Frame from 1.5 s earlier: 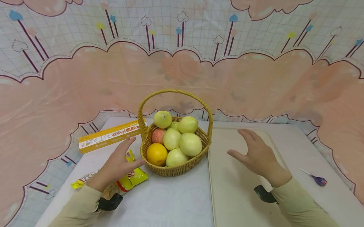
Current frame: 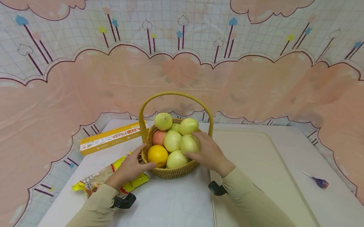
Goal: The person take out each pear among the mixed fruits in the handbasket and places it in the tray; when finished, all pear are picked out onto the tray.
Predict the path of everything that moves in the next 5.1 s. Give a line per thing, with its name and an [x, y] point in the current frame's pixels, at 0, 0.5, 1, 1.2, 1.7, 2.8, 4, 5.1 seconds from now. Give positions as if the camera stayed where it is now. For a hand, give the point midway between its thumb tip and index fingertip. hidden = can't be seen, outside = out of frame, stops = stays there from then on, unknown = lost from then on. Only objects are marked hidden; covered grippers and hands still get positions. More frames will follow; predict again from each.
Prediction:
pale green pear: [190, 146] [189, 145] [193, 145] [195, 146] [214, 148] [223, 137] [218, 132] [216, 132]
right hand: [184, 144] [182, 141] [188, 142] [190, 144] [209, 147] [218, 134] [214, 129] [219, 127]

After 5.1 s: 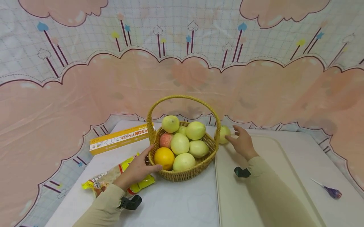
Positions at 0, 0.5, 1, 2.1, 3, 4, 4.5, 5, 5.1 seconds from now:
pale green pear: [196, 131] [196, 131] [196, 131] [196, 131] [194, 130] [193, 131] [192, 136] [201, 149] [205, 151]
right hand: [226, 131] [234, 133] [226, 143] [190, 133] [191, 127] [190, 129] [189, 134] [198, 148] [202, 150]

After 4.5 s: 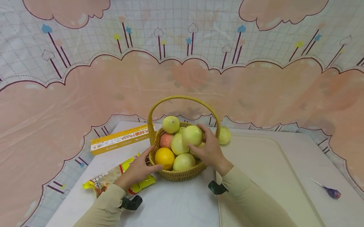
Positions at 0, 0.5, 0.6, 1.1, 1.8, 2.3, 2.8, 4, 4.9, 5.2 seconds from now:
pale green pear: [192, 136] [201, 149] [205, 151] [232, 149] [253, 142] [258, 139] [259, 140] [257, 136] stops
right hand: [189, 134] [197, 148] [202, 150] [229, 149] [249, 139] [254, 136] [255, 135] [253, 133] [256, 130] [251, 132]

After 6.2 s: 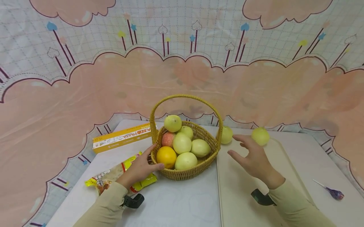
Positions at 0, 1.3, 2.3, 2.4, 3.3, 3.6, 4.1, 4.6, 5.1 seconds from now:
pale green pear: [182, 143] [182, 143] [181, 141] [181, 141] [182, 140] [185, 141] [190, 144] [191, 147] [191, 148]
right hand: [227, 145] [184, 138] [174, 137] [174, 137] [175, 136] [178, 136] [186, 138] [186, 141] [187, 145]

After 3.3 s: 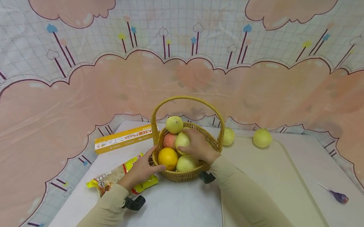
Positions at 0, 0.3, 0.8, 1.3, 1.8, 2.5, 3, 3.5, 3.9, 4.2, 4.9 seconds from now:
pale green pear: [184, 143] [186, 144] [192, 147] [193, 150] [193, 152] [208, 153] [223, 157] [232, 159] [234, 157] [232, 154] [230, 150]
right hand: [177, 139] [180, 139] [188, 141] [189, 145] [189, 148] [205, 151] [220, 155] [229, 156] [231, 154] [229, 150] [227, 146]

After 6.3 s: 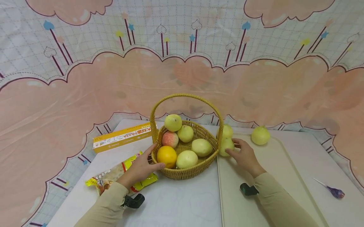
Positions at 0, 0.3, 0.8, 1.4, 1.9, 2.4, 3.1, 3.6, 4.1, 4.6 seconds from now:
right hand: [225, 144] [225, 143] [228, 143] [222, 149] [201, 153] [183, 154] [176, 156] [176, 158] [177, 154] [181, 149]

